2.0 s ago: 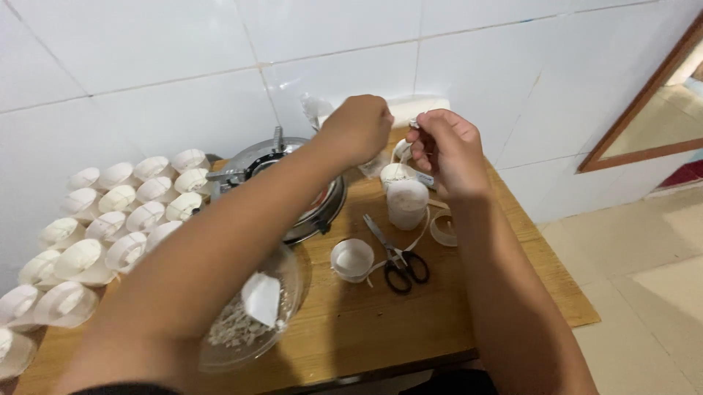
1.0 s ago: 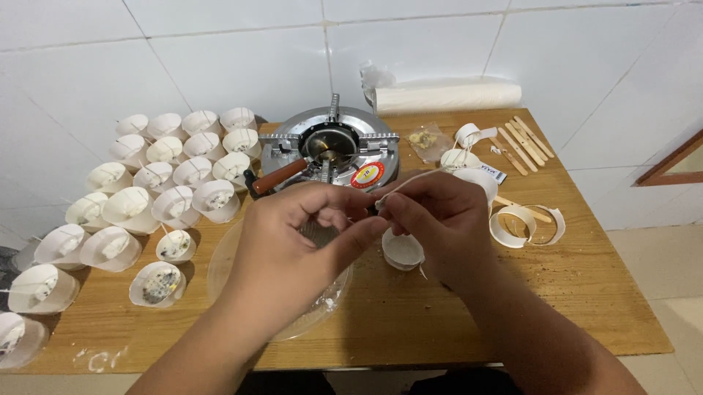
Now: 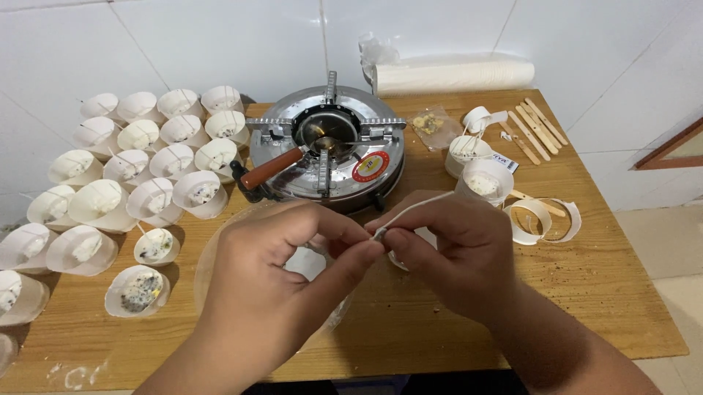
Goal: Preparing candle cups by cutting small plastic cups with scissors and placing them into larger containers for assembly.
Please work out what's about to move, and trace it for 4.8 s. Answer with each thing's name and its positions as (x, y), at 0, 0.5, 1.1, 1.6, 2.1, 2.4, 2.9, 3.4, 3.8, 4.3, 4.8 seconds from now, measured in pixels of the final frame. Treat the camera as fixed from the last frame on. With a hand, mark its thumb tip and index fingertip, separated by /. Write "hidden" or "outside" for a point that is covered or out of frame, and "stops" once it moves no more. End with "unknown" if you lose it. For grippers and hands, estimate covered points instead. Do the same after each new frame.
white candle wick with metal tab: (411, 206) (413, 225) (415, 216) (410, 208) (407, 201) (411, 213) (412, 224) (409, 223) (398, 223) (404, 228) (404, 231)
left hand: (377, 245)/(367, 252) (376, 253)/(363, 263) (382, 255)/(375, 253) (364, 231)/(367, 244) (358, 239)/(378, 225) (375, 239)/(369, 219) (374, 251)/(365, 259) (375, 255)/(366, 257) (362, 254)/(361, 260) (370, 264)/(358, 268) (376, 268)/(361, 259)
right hand: (386, 236)/(386, 236) (386, 244)/(378, 237) (401, 234)/(389, 235) (400, 221)/(391, 225) (397, 215)/(383, 219) (387, 232)/(383, 225) (385, 248)/(377, 236) (378, 245)/(378, 239) (376, 246)/(371, 240) (388, 251)/(380, 245) (391, 259)/(382, 253)

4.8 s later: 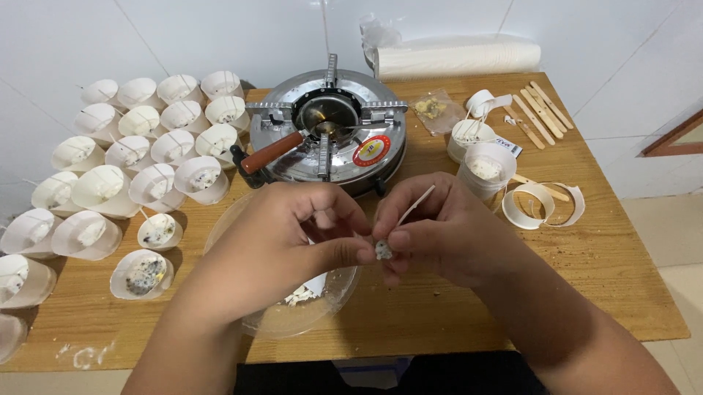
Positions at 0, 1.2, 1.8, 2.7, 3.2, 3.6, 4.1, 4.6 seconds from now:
white candle wick with metal tab: (405, 215) (441, 157) (446, 165) (415, 174) (404, 198) (394, 210) (390, 213) (384, 218)
empty cut-down white cup: (410, 245) (410, 245) (419, 235) (381, 204) (365, 215) (366, 222) (360, 221) (360, 221)
left hand: (377, 252)/(363, 244) (397, 262)/(382, 231) (413, 252)/(394, 224) (390, 246)/(379, 176) (371, 254)/(356, 191) (379, 269)/(355, 191) (378, 263)/(355, 190) (379, 264)/(363, 198)
right hand: (392, 242)/(383, 237) (431, 168)/(421, 165) (436, 177)/(438, 180) (400, 188)/(393, 182) (388, 211)/(383, 202) (374, 228)/(372, 215) (366, 217)/(376, 210) (366, 210)/(373, 212)

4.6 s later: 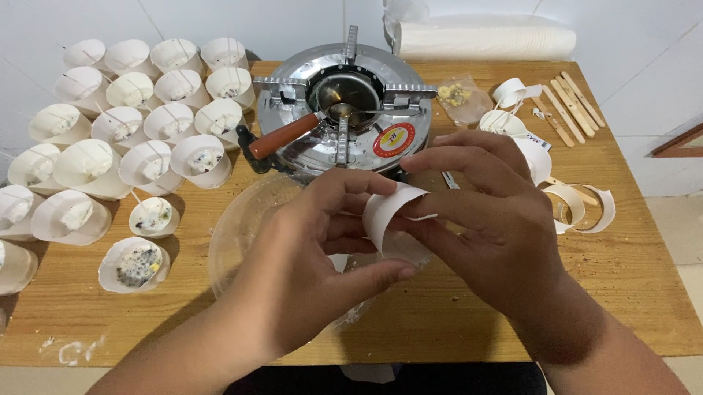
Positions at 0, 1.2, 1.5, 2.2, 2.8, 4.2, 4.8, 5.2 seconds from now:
white candle wick with metal tab: (417, 218) (374, 209) (387, 236) (394, 252) (384, 256) (378, 258) (372, 265) (366, 254)
empty cut-down white cup: (399, 225) (388, 214) (386, 228) (387, 233) (388, 235) (397, 219) (389, 219) (377, 218)
left hand: (414, 273)/(397, 196) (373, 223)/(370, 177) (373, 221)/(375, 189) (369, 235)/(373, 196) (364, 237)/(373, 191) (378, 224)/(368, 179) (364, 227)/(364, 172) (367, 217)/(363, 175)
right hand: (397, 208)/(404, 211) (423, 202)/(416, 158) (396, 216)/(380, 183) (399, 229)/(385, 191) (403, 226)/(390, 194) (401, 207)/(412, 178) (396, 212)/(404, 170) (391, 215)/(381, 175)

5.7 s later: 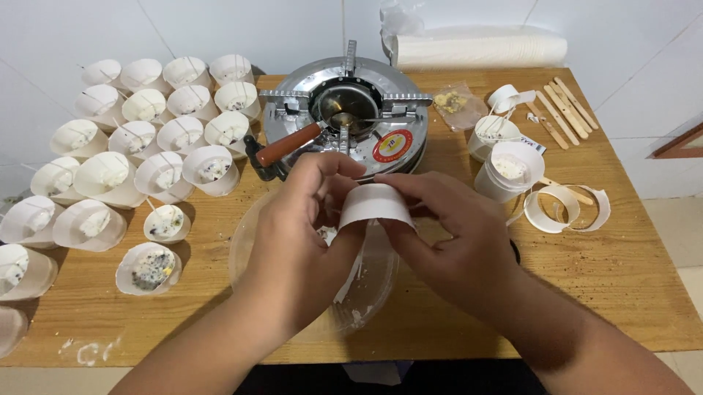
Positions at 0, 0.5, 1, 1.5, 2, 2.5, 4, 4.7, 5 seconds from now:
white candle wick with metal tab: (366, 248) (373, 254) (373, 256) (374, 261) hidden hidden hidden hidden hidden
empty cut-down white cup: (376, 211) (377, 212) (379, 209) (383, 215) (383, 223) stops
left hand: (366, 214)/(362, 175) (373, 221)/(361, 186) (362, 218)/(375, 193) (360, 223)/(372, 198) (350, 233)/(376, 211) (349, 233)/(379, 202) (356, 231)/(381, 207) (352, 229)/(373, 208) (345, 236)/(372, 205)
right hand: (385, 216)/(379, 182) (387, 217)/(381, 181) (397, 214)/(386, 176) (397, 215)/(400, 184) (396, 221)/(396, 198) (404, 212)/(393, 200) (405, 208)/(398, 206) (408, 215)/(395, 205) (403, 212)/(392, 202)

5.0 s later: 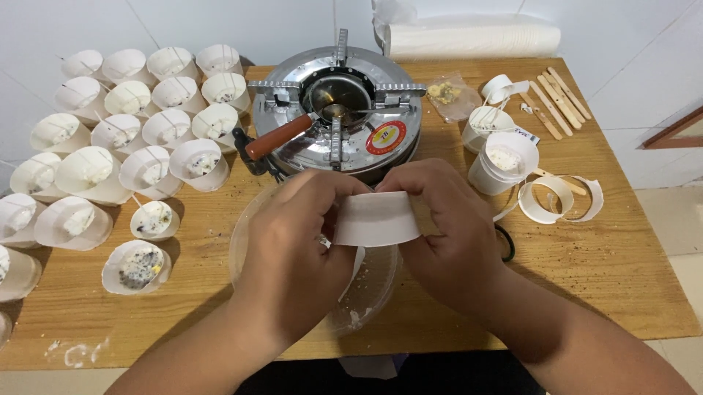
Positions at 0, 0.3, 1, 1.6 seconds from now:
empty cut-down white cup: (376, 219) (376, 222) (383, 219) (391, 197)
left hand: (336, 229)/(364, 196) (342, 227)/(366, 204) (355, 223)/(374, 190) (363, 195)/(391, 196)
right hand: (396, 204)/(384, 194) (393, 206)/(385, 202) (405, 203)/(396, 197) (429, 213)/(400, 142)

